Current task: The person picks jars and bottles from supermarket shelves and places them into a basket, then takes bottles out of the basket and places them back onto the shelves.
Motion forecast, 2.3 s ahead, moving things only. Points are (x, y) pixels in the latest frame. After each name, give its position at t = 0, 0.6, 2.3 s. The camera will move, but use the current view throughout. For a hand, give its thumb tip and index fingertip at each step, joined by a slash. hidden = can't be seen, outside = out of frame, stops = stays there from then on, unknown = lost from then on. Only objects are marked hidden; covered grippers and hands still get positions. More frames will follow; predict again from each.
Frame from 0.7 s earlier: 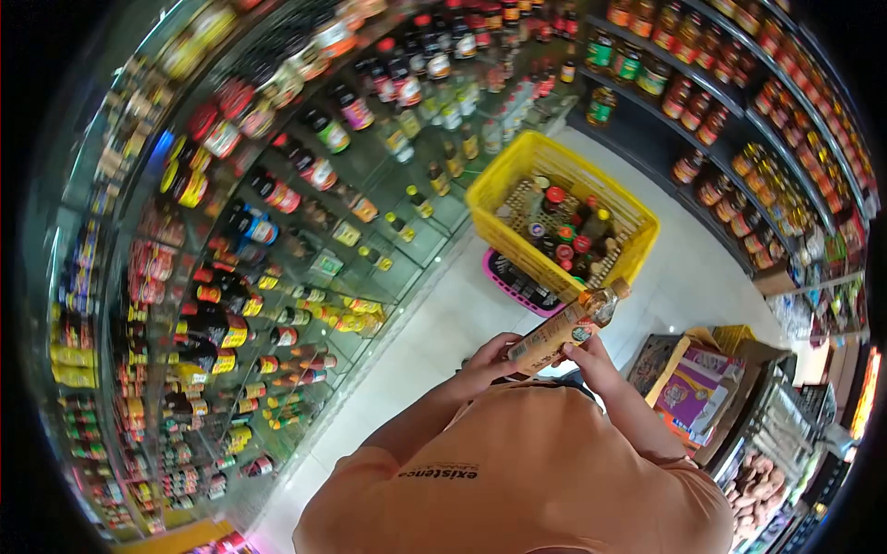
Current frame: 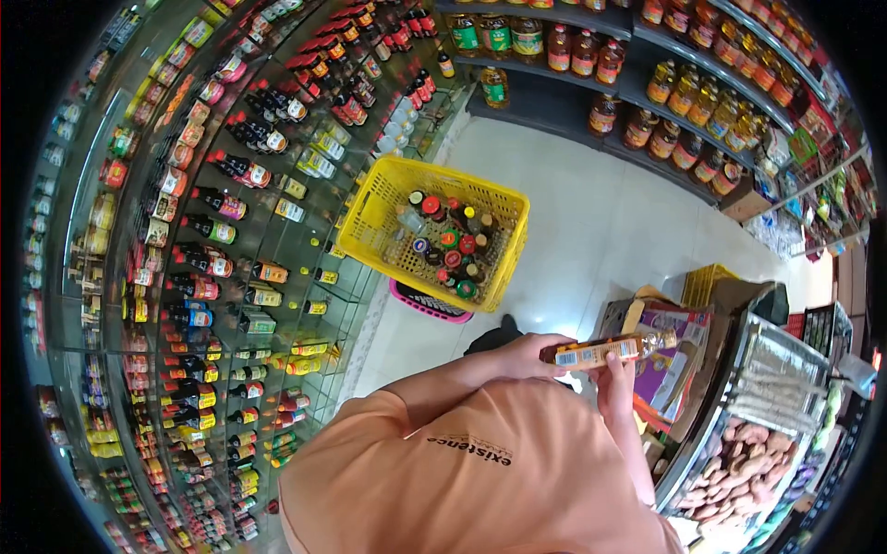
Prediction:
amber oil bottle with tan label: (607, 350) (622, 191) (509, 43)
left hand: (562, 374)/(574, 344) (586, 218)/(592, 190) (453, 181)/(445, 199)
right hand: (609, 354)/(613, 340) (631, 194)/(636, 189) (512, 45)/(511, 36)

